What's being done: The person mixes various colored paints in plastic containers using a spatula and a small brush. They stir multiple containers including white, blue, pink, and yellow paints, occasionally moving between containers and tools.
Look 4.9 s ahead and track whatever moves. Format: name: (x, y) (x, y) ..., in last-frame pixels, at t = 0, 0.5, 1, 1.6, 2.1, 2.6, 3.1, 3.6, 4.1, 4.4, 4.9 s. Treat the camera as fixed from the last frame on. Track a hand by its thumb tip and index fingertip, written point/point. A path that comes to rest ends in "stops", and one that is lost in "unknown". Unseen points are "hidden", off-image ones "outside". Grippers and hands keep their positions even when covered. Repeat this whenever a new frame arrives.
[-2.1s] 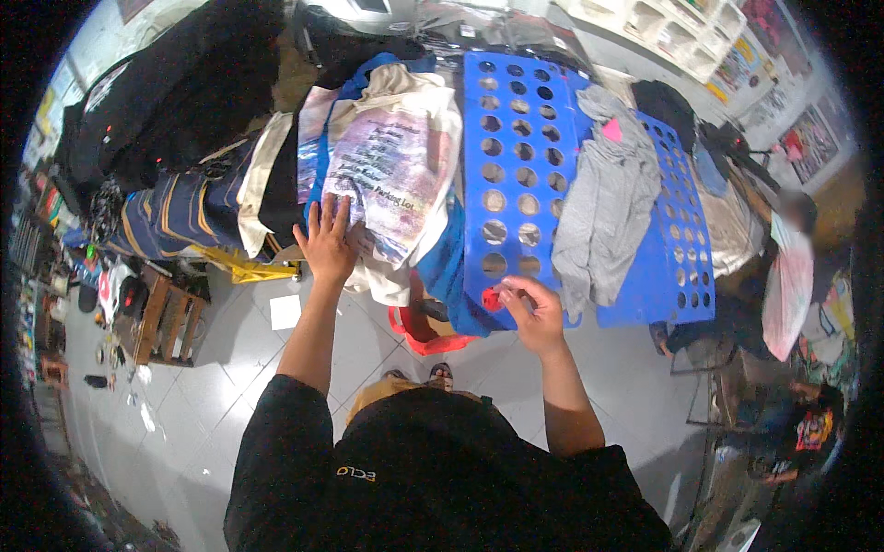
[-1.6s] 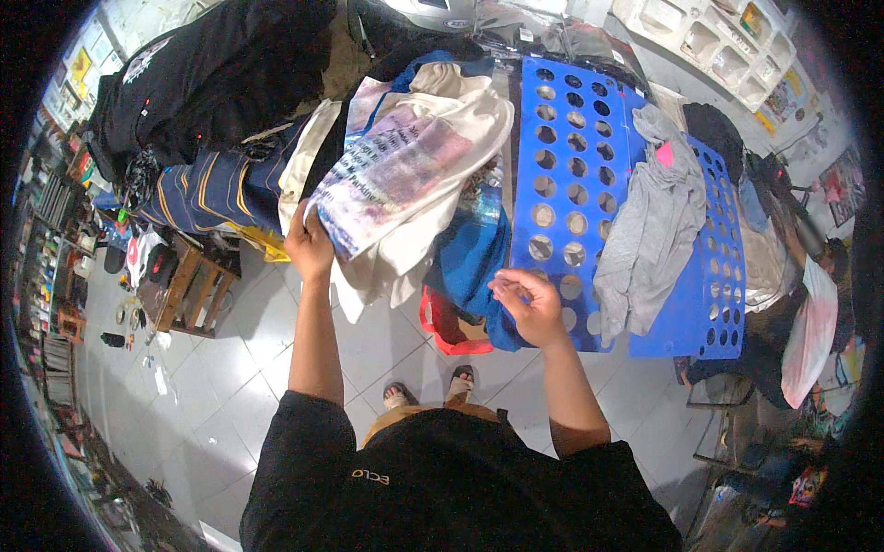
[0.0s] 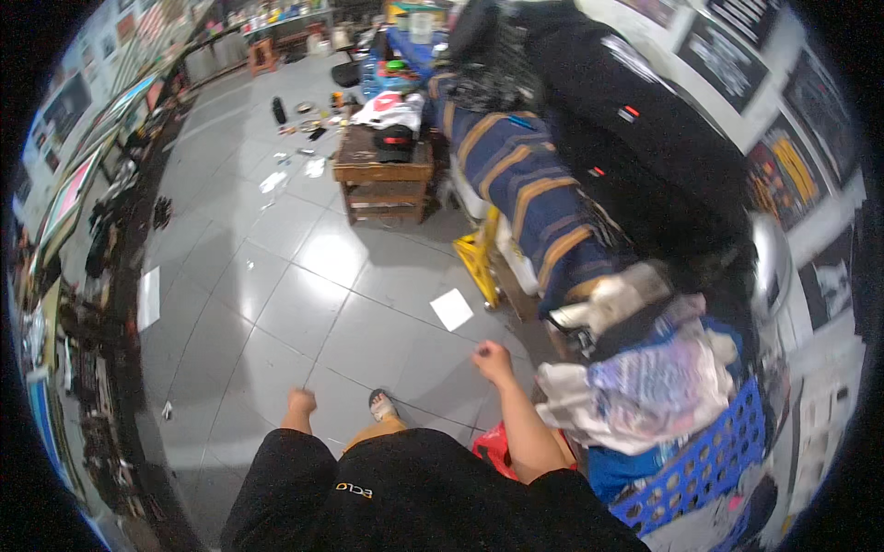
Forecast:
left hand: (319, 398)/(315, 396) (292, 399)/(291, 402) (256, 307)/(257, 317) (215, 297)/(218, 304) (194, 241)/(195, 245) (191, 216)/(193, 221) (191, 156)/(190, 164) (194, 121)/(194, 125) (173, 93)/(178, 93) stops
right hand: (473, 352)/(478, 353) (482, 380)/(485, 385) (340, 189)/(344, 191) (317, 190)/(321, 194) (262, 153)/(266, 155) (242, 131)/(244, 132) (274, 131)/(276, 134) (226, 94)/(227, 95) (188, 77)/(185, 74) (182, 78)/(176, 77) (164, 79)/(160, 78)

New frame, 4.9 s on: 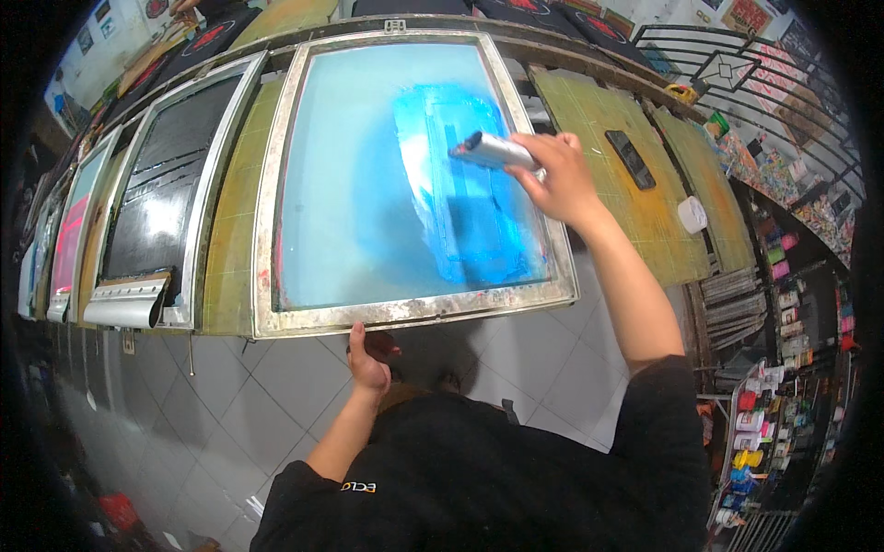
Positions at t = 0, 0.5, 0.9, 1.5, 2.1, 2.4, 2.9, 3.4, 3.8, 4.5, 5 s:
small metal-handled squeegee: (495, 152) (491, 263) (470, 282) (397, 224) hidden hidden hidden hidden hidden hidden hidden
printing screen with blue ink: (407, 177) (399, 182) (416, 192) (412, 152) hidden hidden hidden hidden hidden hidden hidden
left hand: (349, 324)/(374, 327) (349, 324)/(375, 328) (338, 326)/(373, 337) (518, 366)/(510, 364) (595, 404)/(593, 392) (668, 447)/(664, 442) (712, 451)/(713, 442) (731, 451)/(737, 427) (732, 447)/(737, 431) (724, 449)/(732, 431) (723, 450)/(731, 433)
right hand: (512, 175)/(509, 144) (521, 290)/(512, 263) (503, 316)/(491, 296) (595, 446)/(596, 444) (606, 524)/(602, 525) (663, 530)/(662, 530) (727, 495)/(727, 495) (766, 439)/(770, 436) (764, 438)/(767, 434) (756, 451)/(757, 446) (756, 449)/(757, 444)

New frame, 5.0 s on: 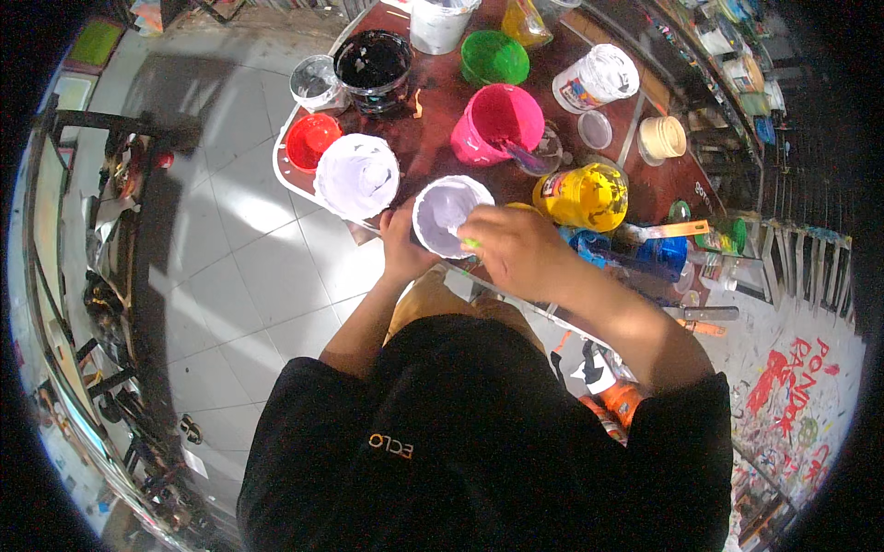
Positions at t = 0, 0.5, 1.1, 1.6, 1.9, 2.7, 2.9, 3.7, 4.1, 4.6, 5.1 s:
white tub of pale lilac paint: (452, 217) (453, 213) (453, 216) (452, 216) (449, 218) (449, 218) (451, 217) (451, 218) (449, 218) (451, 219) (467, 231)
green-handled spatula: (467, 240) (472, 213) (512, 217) (492, 217) (470, 236) (463, 219) (470, 219) (482, 207) (483, 203) (527, 218) (527, 218)
left hand: (446, 247)/(424, 201) (448, 246)/(424, 196) (443, 248)/(424, 197) (443, 247)/(425, 195) (441, 248)/(424, 198) (440, 248)/(427, 195) (440, 248)/(428, 196) (441, 248)/(427, 197) (440, 249)/(423, 197) (438, 245)/(419, 203) (425, 251)/(389, 226)
right hand: (477, 251)/(463, 238) (471, 213)/(470, 204) (507, 222)/(508, 209) (485, 227)/(478, 214) (470, 245)/(459, 231) (465, 226)/(456, 210) (468, 229)/(460, 212) (471, 213)/(467, 203) (468, 197)/(471, 195) (589, 242)/(590, 211) (648, 409)/(654, 389)

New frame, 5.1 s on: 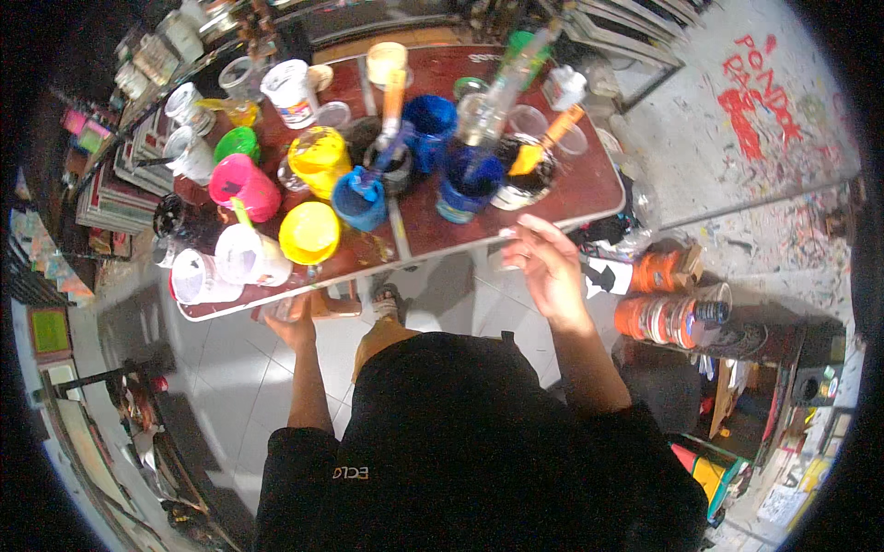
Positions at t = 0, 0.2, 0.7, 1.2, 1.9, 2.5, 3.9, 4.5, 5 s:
cup of dark blue paint: (468, 185) (468, 185) (468, 185) (464, 187) (466, 202) (471, 199) (463, 206) (469, 204) (476, 202)
gray-handled palette knife: (490, 121) (490, 121) (490, 121) (486, 117) (540, 182) (520, 133) (509, 158) (519, 163) (533, 171)
left hand: (303, 299)/(268, 301) (346, 314)/(308, 325) (435, 274)/(389, 261) (489, 216)/(433, 193) (480, 231)/(434, 214) (478, 230)/(438, 211) (478, 239)/(434, 219) (481, 237)/(442, 215) (484, 238)/(443, 214)
right hand: (533, 239)/(520, 218) (630, 299)/(625, 284) (655, 226)/(648, 209) (484, 116)/(481, 95) (535, 196)/(522, 191) (511, 150)/(506, 144) (492, 176)/(490, 168) (505, 184)/(500, 177) (519, 189)/(506, 182)

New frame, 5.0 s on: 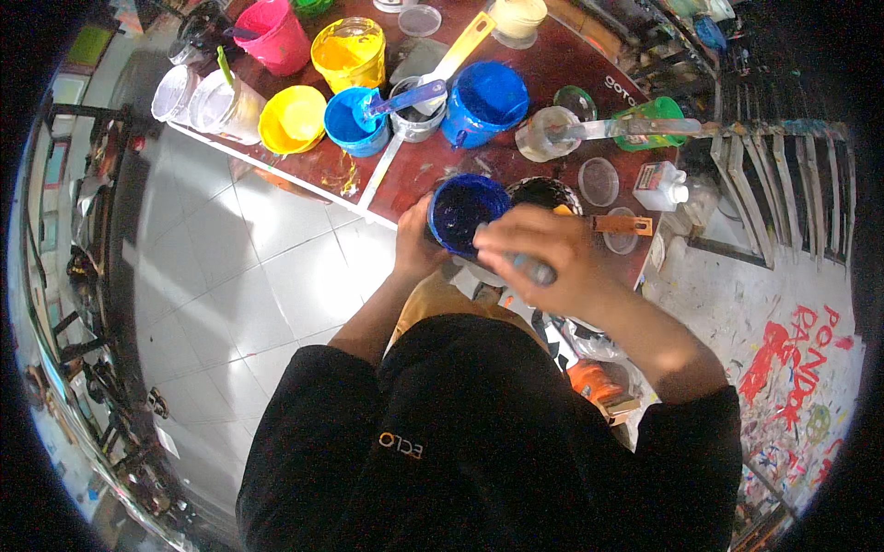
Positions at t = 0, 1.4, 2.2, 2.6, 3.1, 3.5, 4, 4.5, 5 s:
gray-handled palette knife: (522, 261) (534, 242) (552, 184) stops
orange-handled yellow spatula: (617, 225) (617, 225) (617, 225) (617, 225) (617, 225) (617, 225) (649, 259) (619, 256) (590, 262)
left hand: (455, 247)/(434, 195) (452, 250)/(434, 200) (448, 241)/(431, 194) (444, 235)/(421, 198) (397, 250)/(394, 242) (460, 282)/(463, 252) (530, 259)/(482, 220) (520, 254)/(482, 223) (522, 253)/(484, 222)
right hand: (494, 259)/(484, 242) (495, 242)/(497, 229) (538, 165)/(551, 147) (691, 299)/(703, 265) (671, 344)/(670, 334) (662, 328)/(664, 319) (593, 216)/(596, 200) (576, 243)/(575, 236) (571, 247)/(569, 243)

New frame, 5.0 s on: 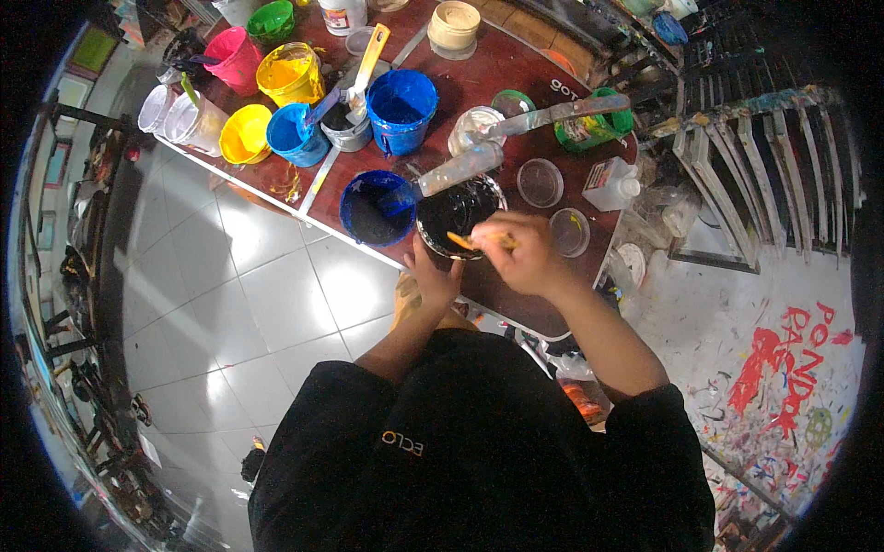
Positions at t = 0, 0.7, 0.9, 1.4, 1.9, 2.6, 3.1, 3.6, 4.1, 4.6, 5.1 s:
orange-handled yellow spatula: (481, 241) (526, 218) stops
white tub of gray paint: outside outside outside outside outside outside outside outside outside (242, 7) outside
left hand: (462, 257)/(421, 226) (477, 266)/(441, 234) (465, 289)/(448, 260) (301, 291)/(295, 284) (168, 308)/(168, 304) (99, 226)/(104, 226) (122, 105)/(128, 105) (182, 43)/(191, 38) (232, 37)/(260, 6) (240, 49)/(266, 18) (222, 29)/(244, 4)
right hand: (484, 237)/(482, 233) (564, 289)/(576, 266) (565, 299)/(568, 280) (485, 308)/(486, 290) (195, 253)/(199, 237) (88, 129)/(92, 119) (105, 66)/(115, 54) (175, 9)/outside outside outside outside

